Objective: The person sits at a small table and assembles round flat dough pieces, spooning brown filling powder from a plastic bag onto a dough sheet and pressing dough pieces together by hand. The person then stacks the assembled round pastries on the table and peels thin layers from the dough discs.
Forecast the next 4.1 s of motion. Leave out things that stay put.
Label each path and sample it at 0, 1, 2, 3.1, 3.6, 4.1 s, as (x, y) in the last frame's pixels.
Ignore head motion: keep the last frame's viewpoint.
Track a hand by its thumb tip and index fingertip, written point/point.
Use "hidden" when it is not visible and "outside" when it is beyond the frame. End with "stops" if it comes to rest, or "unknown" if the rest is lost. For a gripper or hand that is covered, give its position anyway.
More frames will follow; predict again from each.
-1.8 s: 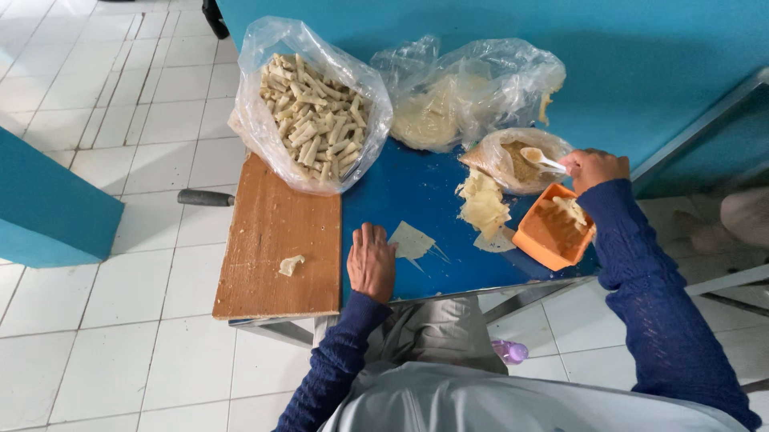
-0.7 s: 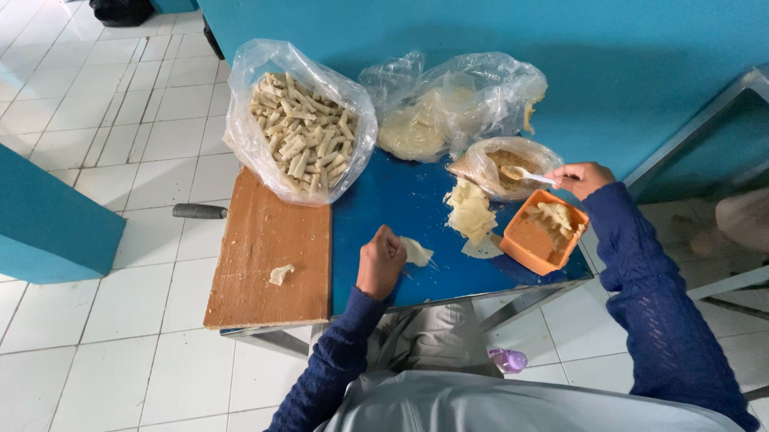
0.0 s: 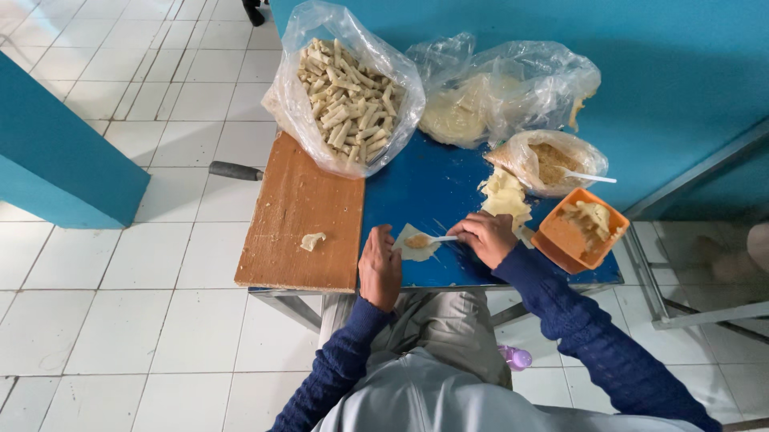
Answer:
white plastic spoon: (435, 240) (566, 164) (551, 170) stops
small dough wrapper: (416, 244) (419, 243) (414, 241) (411, 236) (409, 236) (405, 227)
left hand: (395, 252)/(389, 228) (410, 262)/(403, 237) (408, 258)/(413, 247) (408, 243)/(408, 238) (405, 238)/(405, 232) (399, 235)/(399, 220)
right hand: (459, 238)/(451, 235) (586, 169)/(585, 172) (427, 251)/(425, 242) (416, 241)/(420, 233) (416, 236)/(417, 231) (424, 235)/(410, 219)

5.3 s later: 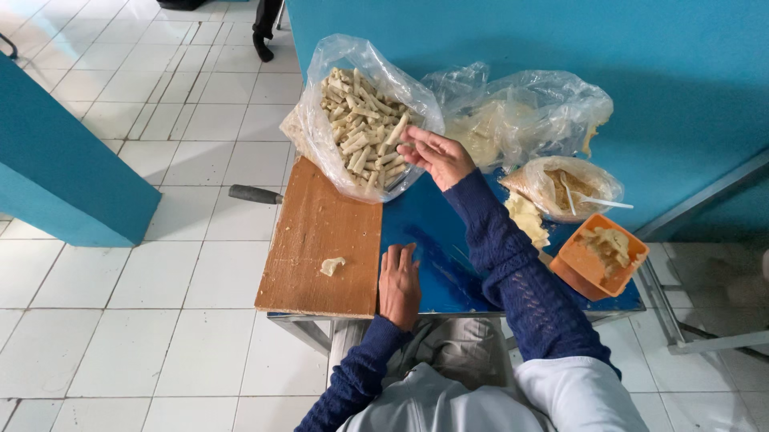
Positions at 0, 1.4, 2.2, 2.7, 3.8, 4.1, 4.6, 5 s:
large clear plastic bag: (547, 112) (550, 106) (546, 108) (540, 114) (540, 114) (541, 111) (546, 112) (524, 107)
small stack of dough discs: (473, 142) (473, 142) (473, 142) (473, 139) (433, 201) (433, 199) (441, 207) (448, 250)
thick stack of dough discs: (507, 122) (507, 122) (507, 122) (507, 122) (507, 122) (509, 116) (498, 107) (488, 115)
left hand: (416, 263)/(414, 244) (431, 274)/(427, 251) (429, 274)/(424, 253) (428, 275)/(423, 253) (433, 272)/(423, 227) (438, 260)/(415, 223) (444, 229)/(440, 212) (426, 272)/(412, 268)
right hand: (423, 142)/(410, 131) (506, 101)/(508, 104) (514, 120)/(511, 123) (438, 154)/(434, 138) (465, 162)/(454, 159) (477, 108)/(484, 94) (495, 90)/(500, 79) (503, 86)/(503, 74)

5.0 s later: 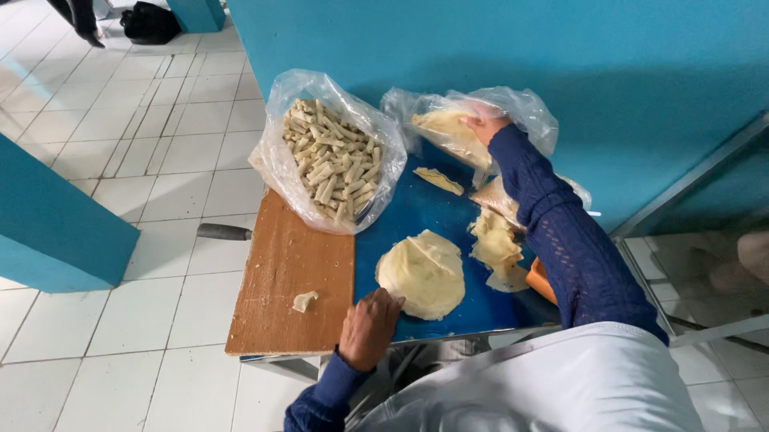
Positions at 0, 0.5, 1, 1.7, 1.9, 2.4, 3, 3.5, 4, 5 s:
large clear plastic bag: (487, 124) (471, 146) (511, 114) (554, 113) (532, 94) (509, 108) (519, 122) stops
small stack of dough discs: (422, 275) (440, 290) stops
thick stack of dough discs: (454, 133) (429, 178) (467, 114) (589, 94) (632, 128) (666, 234) (535, 234) (403, 301) (410, 297) (410, 287)
narrow strip of dough: (439, 180) (439, 180) (439, 180) (439, 180) (439, 180) (439, 180) (439, 180) (427, 174) (462, 85) (499, 131)
left hand: (405, 296)/(391, 294) (437, 236)/(429, 217) (432, 196)/(430, 193) (473, 113)/(465, 106) (466, 85)/(463, 76) (481, 74)/(488, 78) (418, 197)/(434, 193) (374, 316)/(382, 287) (390, 314)/(392, 291) (364, 289)/(388, 266)
right hand: (466, 104)/(465, 92) (430, 173)/(430, 161) (496, 106)/(492, 102) (651, 106)/(629, 97) (698, 143)/(670, 129) (742, 260)/(709, 238) (558, 256)/(569, 224) (433, 182)/(428, 167) (475, 94)/(466, 73) (429, 241)/(421, 219)

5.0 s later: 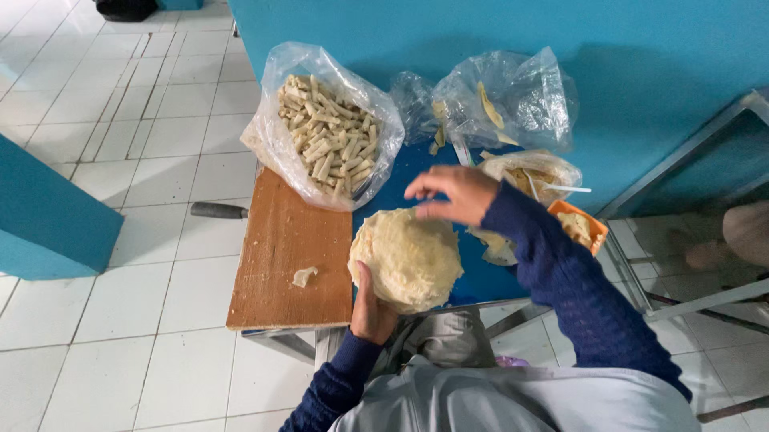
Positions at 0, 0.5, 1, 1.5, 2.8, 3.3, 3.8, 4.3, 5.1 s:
small stack of dough discs: (436, 258) (436, 258) (436, 258) (436, 258) (430, 195) (430, 188) stops
thick stack of dough discs: (405, 259) (413, 245) (406, 244) (381, 249) (286, 272) (250, 299) (264, 309) (216, 222) (235, 227)
thin stack of pale dough discs: hidden hidden (434, 227) (509, 140) (438, 177) (454, 163) stops
wooden cutting board: (294, 250) (294, 250) (294, 250) (294, 250) (294, 250) (306, 249) (332, 257) (342, 261) (381, 245)
small crumpled dough lump: (304, 276) (304, 276) (304, 276) (304, 276) (304, 276) (304, 276) (352, 275) (373, 273) hidden
left hand: (360, 263)/(383, 242) (428, 279)/(402, 234) (405, 264)/(406, 244) (360, 275)/(365, 252) (252, 304)/(258, 270) (206, 307)/(224, 283) (212, 304)/(235, 286) (177, 226)/(194, 200) (197, 228)/(218, 206)
right hand: (423, 216)/(415, 195) (420, 281)/(431, 222) (451, 237)/(443, 219) (542, 158)/(537, 138) (438, 160)/(439, 136) (323, 300)/(312, 257) (375, 323)/(336, 279) (402, 321)/(364, 279) (418, 305)/(386, 263)

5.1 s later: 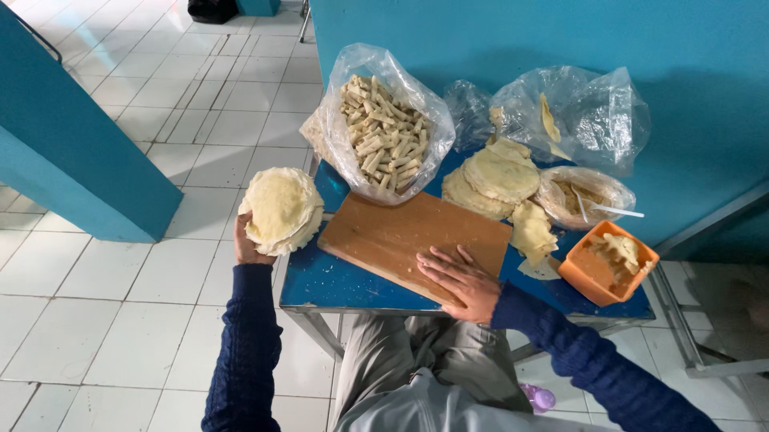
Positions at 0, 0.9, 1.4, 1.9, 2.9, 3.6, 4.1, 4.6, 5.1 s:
thick stack of dough discs: (281, 210) (294, 224) (294, 243) (412, 239) stops
wooden cutting board: (416, 244) (426, 260) stops
left hand: (247, 205)/(269, 189) (260, 219)/(279, 203) (261, 250)/(277, 228) (385, 250)/(401, 234) (417, 245)/(416, 228) (415, 239)/(412, 221) (423, 256)/(421, 231) (423, 269)/(417, 239) (424, 257)/(418, 235)
right hand: (444, 312)/(418, 265) (470, 217)/(454, 206) (444, 219)/(432, 212) (418, 277)/(424, 259) (445, 251)/(437, 245) (438, 260)/(441, 239) (440, 259)/(438, 245) (440, 254)/(437, 244) (447, 247)/(434, 238)

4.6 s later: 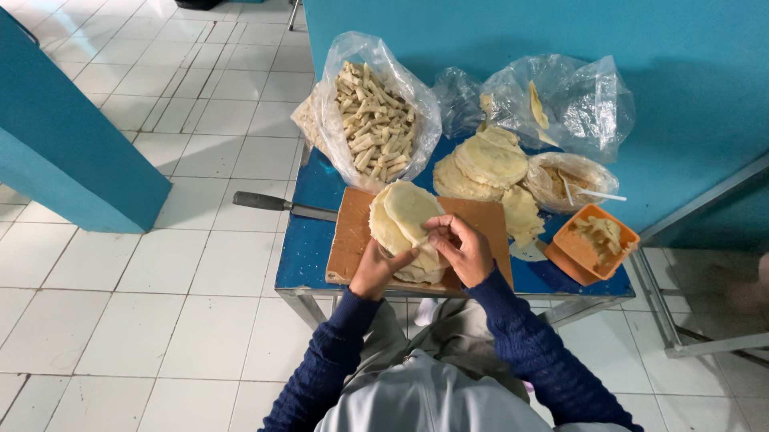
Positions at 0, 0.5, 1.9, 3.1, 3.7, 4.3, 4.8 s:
thick stack of dough discs: (408, 228) (407, 229) (405, 240) (384, 232) (390, 235) (378, 249) (375, 249)
thin round dough sheet: (416, 212) (419, 212) (439, 228) (465, 229) stops
thin round dough sheet: hidden hidden hidden hidden (401, 212) (432, 216) (461, 210)
left hand: (416, 253)/(410, 224) (417, 242)/(411, 220) (390, 226)/(396, 216) (355, 257)/(361, 237) (374, 261)/(375, 242) (349, 259)/(349, 239) (386, 256)/(361, 230)
right hand: (432, 238)/(430, 229) (439, 231)/(427, 223) (449, 204)/(436, 204) (432, 254)/(429, 234) (418, 230)/(421, 227) (452, 201)/(448, 199) (484, 194)/(478, 191)

